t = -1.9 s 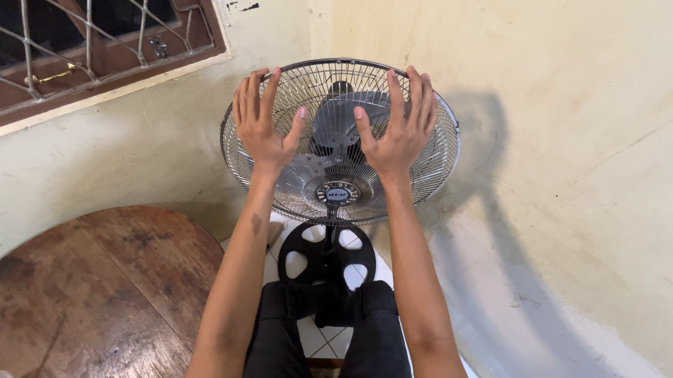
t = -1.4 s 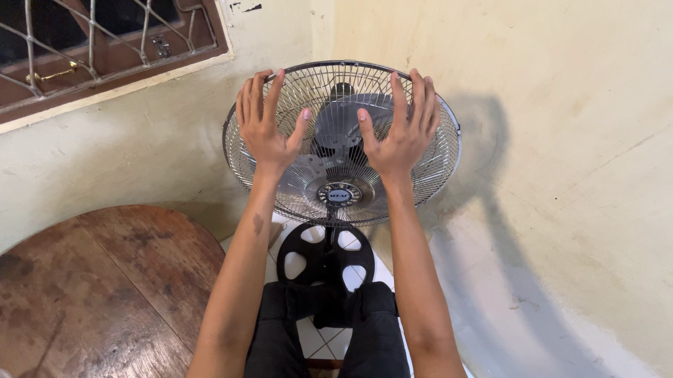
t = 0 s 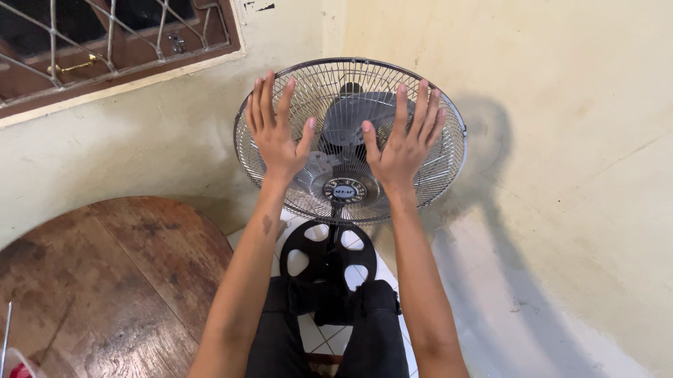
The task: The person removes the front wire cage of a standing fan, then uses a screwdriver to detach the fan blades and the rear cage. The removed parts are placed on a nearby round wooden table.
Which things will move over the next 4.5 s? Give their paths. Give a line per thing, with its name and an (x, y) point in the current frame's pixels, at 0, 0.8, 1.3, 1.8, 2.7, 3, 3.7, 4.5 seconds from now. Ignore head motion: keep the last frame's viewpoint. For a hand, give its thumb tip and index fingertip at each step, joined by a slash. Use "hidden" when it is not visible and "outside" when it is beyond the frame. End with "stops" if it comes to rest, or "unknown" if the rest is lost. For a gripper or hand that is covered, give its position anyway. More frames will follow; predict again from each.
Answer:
front wire fan cage: (348, 150) (343, 155) (341, 159) (338, 161) (339, 161) (344, 163) (345, 165) (350, 165)
standing fan with metal blades and rear cage: (348, 142) (347, 153) (352, 157) (350, 159) (353, 161) (352, 162) (336, 161) (330, 162)
left hand: (311, 118)/(291, 83) (391, 111)/(371, 69) (378, 85)/(361, 70) (385, 91)/(368, 77) (385, 92)/(367, 77) (382, 94)/(365, 77) (329, 119)/(293, 71) (272, 153)/(237, 114)
right hand: (367, 121)/(404, 87) (459, 124)/(467, 114) (457, 142)/(457, 143) (460, 144)/(450, 151) (472, 147)/(457, 145) (429, 132)/(442, 115) (316, 118)/(337, 74) (250, 137)/(262, 92)

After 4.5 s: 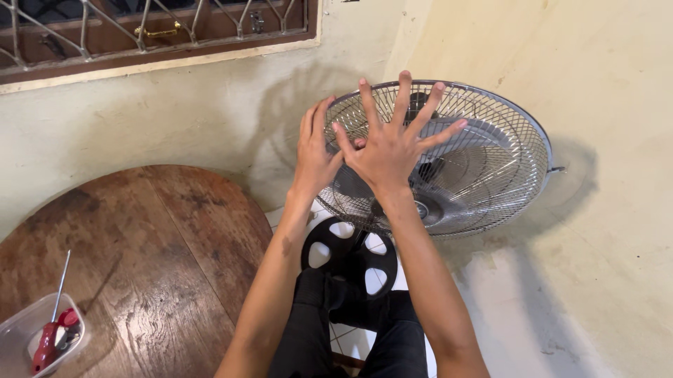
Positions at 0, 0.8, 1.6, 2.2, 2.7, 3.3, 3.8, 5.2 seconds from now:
front wire fan cage: (429, 166) (426, 166) (424, 167) (430, 165) (426, 165) (415, 164) (410, 157) (424, 165)
left hand: (350, 140)/(330, 97) (307, 138)/(308, 129) (304, 134)/(308, 129) (340, 170)/(313, 149) (396, 188)/(376, 148) (402, 191)/(437, 180) (482, 223)/(501, 201) (318, 204)/(298, 195)
right hand: (337, 121)/(364, 80) (342, 125)/(369, 87) (343, 125)/(370, 89) (348, 117)/(379, 78) (391, 160)/(405, 128) (514, 225)/(495, 215) (485, 227)/(472, 224) (356, 216)/(409, 199)

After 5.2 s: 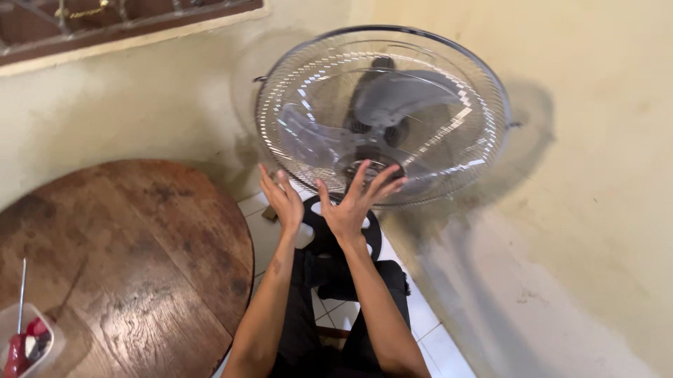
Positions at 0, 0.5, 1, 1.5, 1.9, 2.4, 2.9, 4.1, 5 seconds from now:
front wire fan cage: (381, 124) (383, 124) (380, 126) (375, 116) (393, 120) (383, 126) (384, 124) (390, 136) (391, 133)
standing fan with metal blades and rear cage: (376, 128) (388, 130) (386, 133) (379, 120) (383, 115) (372, 122) stops
left hand: (281, 173)/(261, 166) (275, 173)/(278, 168) (265, 168)/(270, 164) (342, 172)/(340, 156) (402, 159)/(429, 143) (471, 69)/(480, 50) (467, 39)/(465, 34) (432, 32)/(423, 25) (413, 25)/(396, 17)
right hand: (317, 182)/(366, 161) (299, 187)/(352, 163) (298, 187)/(352, 165) (344, 180)/(360, 159) (479, 158)/(505, 151) (517, 112)/(503, 112) (525, 103)/(511, 102) (518, 92)/(515, 99) (524, 68)/(517, 81)

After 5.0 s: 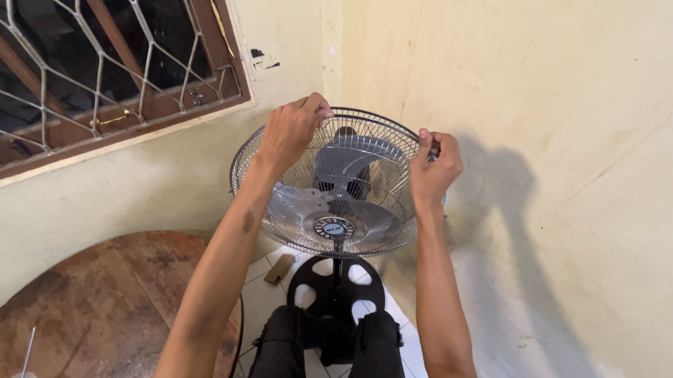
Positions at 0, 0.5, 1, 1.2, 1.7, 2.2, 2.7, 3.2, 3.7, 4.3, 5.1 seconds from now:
front wire fan cage: (335, 191) (341, 220) (333, 223) (314, 216) (174, 266) (145, 290) (150, 301) (163, 302) (176, 298) (170, 306) (152, 303)
red-handled screwdriver: (27, 355) (27, 355) (27, 355) (27, 355) (27, 355) (27, 355) (27, 355) (27, 355) (27, 355) (27, 355) outside
left hand: (332, 113)/(321, 110) (334, 142)/(332, 147) (316, 158)/(317, 159) (282, 155)/(279, 156) (111, 227)/(86, 239) (88, 330)/(73, 349) (126, 357)/(122, 376) (159, 367)/(148, 374) (189, 339)/(165, 317) (153, 360)/(143, 343) outside
right hand: (425, 129)/(427, 139) (420, 154)/(421, 166) (388, 194)/(412, 183) (362, 211)/(391, 171) (211, 263)/(217, 219) (173, 304)/(171, 282) (206, 334)/(196, 332) (209, 365)/(210, 341) (198, 331)/(201, 297) (183, 344)/(188, 318) outside

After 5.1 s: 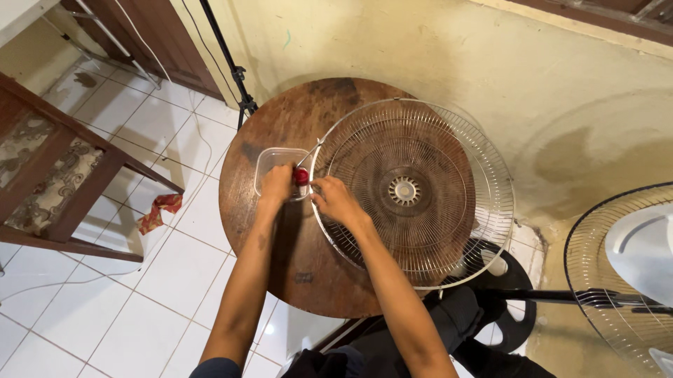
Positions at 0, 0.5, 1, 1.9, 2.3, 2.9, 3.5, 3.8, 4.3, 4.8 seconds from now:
front wire fan cage: (410, 192) (409, 197) (409, 197) (409, 197) (409, 197) (400, 192) (370, 181) (336, 176) (298, 187) (298, 185)
red-handled screwdriver: (298, 165) (306, 149) (402, 189) (407, 206) (461, 228) (514, 250) (473, 231) (432, 221) (417, 215) (437, 212)
clear plastic container with small parts: (283, 173) (283, 173) (283, 173) (273, 165) (419, 193) (483, 220) (439, 208) (396, 203) (378, 202) (405, 190)
left hand: (291, 181)/(293, 169) (301, 168)/(299, 156) (335, 201)/(340, 183) (297, 193)/(301, 187) (411, 242)/(426, 232) (433, 249)/(437, 220) (387, 240)/(391, 205) (346, 236)/(359, 195) (340, 229)/(333, 196) (380, 249)/(385, 211)
right hand: (311, 196)/(312, 183) (316, 179)/(325, 160) (392, 188)/(384, 186) (393, 216)/(398, 222) (445, 221)/(447, 219) (501, 240)/(504, 242) (461, 223)/(461, 224) (421, 216)/(420, 215) (407, 213)/(405, 213) (429, 207)/(427, 206)

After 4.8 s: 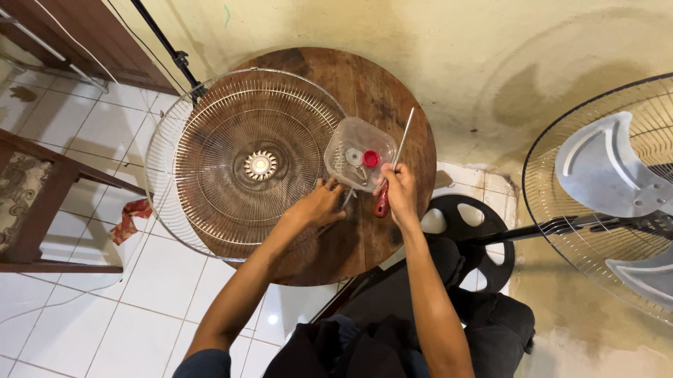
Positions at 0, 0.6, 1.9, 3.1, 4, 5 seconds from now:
front wire fan cage: (252, 165) (246, 167) (235, 154) stops
red-handled screwdriver: (392, 171) (411, 182) (436, 182) (445, 233) (532, 260) (528, 211)
clear plastic container with small parts: (360, 154) (386, 160) (400, 148) (394, 146) stops
left hand: (345, 217)/(345, 179) (307, 240)/(324, 194) (400, 174)/(404, 154) (431, 209)/(441, 200) (530, 225)/(537, 225) (530, 176)/(535, 176)
right hand: (385, 168)/(384, 168) (404, 176)/(405, 177) (430, 181)/(426, 178) (440, 243)/(432, 238) (528, 269)/(517, 270) (523, 221)/(511, 221)

